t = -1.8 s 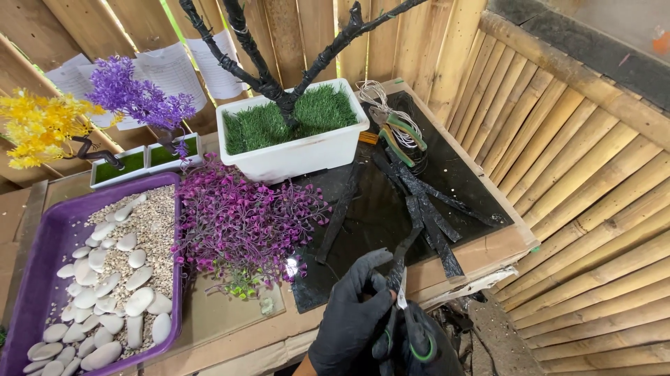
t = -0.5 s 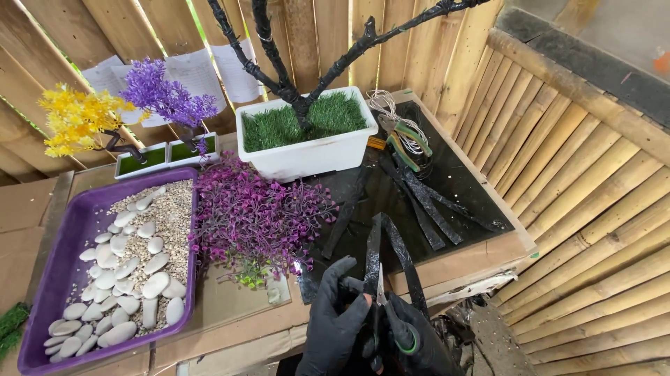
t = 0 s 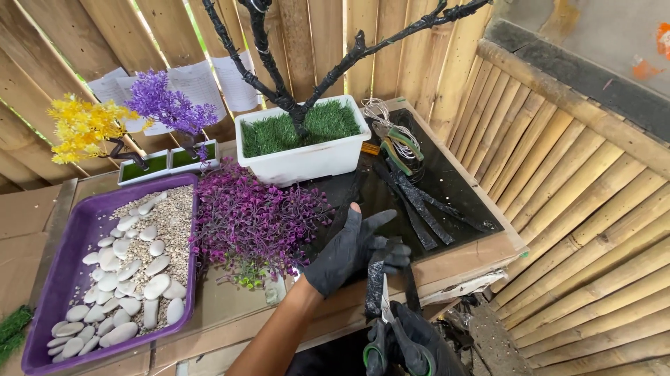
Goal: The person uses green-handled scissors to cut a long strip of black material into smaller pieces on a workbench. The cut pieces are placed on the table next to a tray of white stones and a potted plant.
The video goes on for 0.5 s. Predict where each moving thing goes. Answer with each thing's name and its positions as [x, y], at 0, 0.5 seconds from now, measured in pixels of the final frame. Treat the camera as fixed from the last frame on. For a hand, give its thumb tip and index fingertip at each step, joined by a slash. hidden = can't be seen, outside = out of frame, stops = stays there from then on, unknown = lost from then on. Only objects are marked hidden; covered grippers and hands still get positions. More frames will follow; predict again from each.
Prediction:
green-handled scissors: [386, 307] [394, 281]
long black strip: [376, 274] [385, 208]
left hand: [356, 201]/[398, 209] [365, 141]/[414, 151]

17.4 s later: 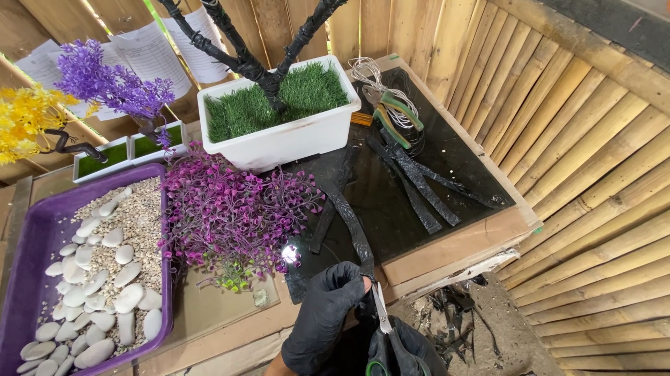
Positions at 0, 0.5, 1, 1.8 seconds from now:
left hand: [369, 279]/[363, 292] [364, 288]/[365, 294] [362, 290]/[362, 300] [362, 294]/[359, 301]

